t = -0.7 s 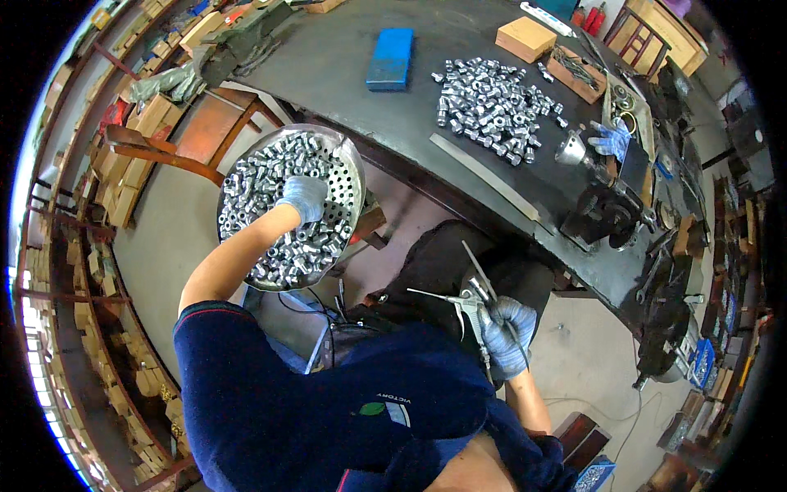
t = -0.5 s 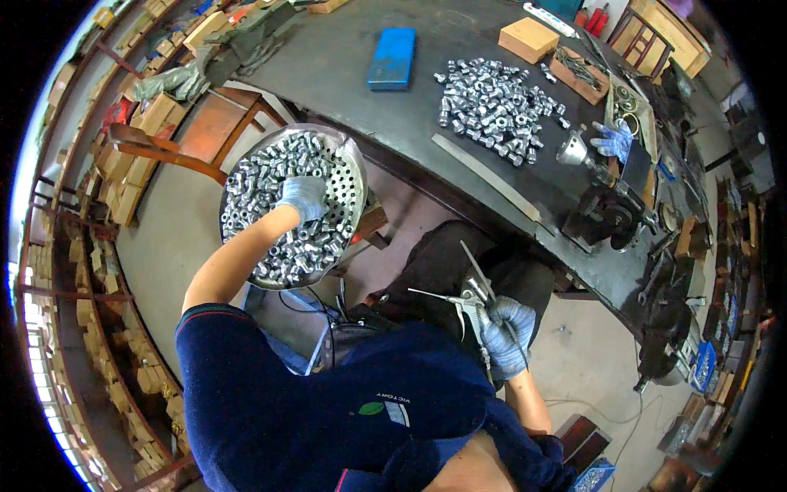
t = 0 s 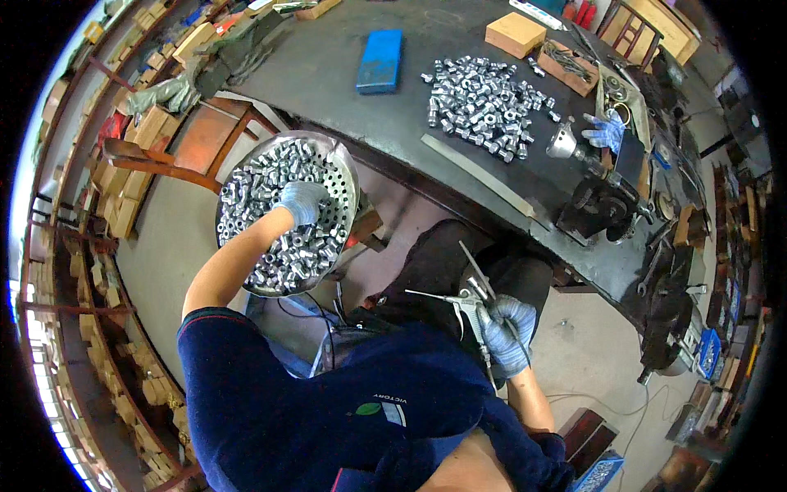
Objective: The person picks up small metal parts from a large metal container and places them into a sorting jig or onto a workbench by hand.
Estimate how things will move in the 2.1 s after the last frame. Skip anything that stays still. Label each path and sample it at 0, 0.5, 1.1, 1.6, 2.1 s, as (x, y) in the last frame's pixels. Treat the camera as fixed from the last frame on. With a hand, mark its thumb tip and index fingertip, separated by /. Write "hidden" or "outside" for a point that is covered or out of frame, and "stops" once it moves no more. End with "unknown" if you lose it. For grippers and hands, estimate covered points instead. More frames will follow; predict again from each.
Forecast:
small silver metal fitting: hidden (379, 217) (410, 250) (432, 247) (413, 219)
thin metal hand file: (494, 299) (478, 290) (468, 283) (475, 279) (478, 298)
metal air blow gun with hose: (469, 305) (460, 295) (453, 287) (461, 287) (452, 297)
left hand: (312, 208)/(318, 202) (380, 227)/(384, 215) (419, 267)/(429, 250) (438, 257)/(443, 249) (417, 223)/(419, 211)
right hand: (472, 308)/(493, 323) (448, 299)/(474, 311) (434, 290)/(460, 300) (444, 285)/(467, 298) (447, 322)/(480, 331)

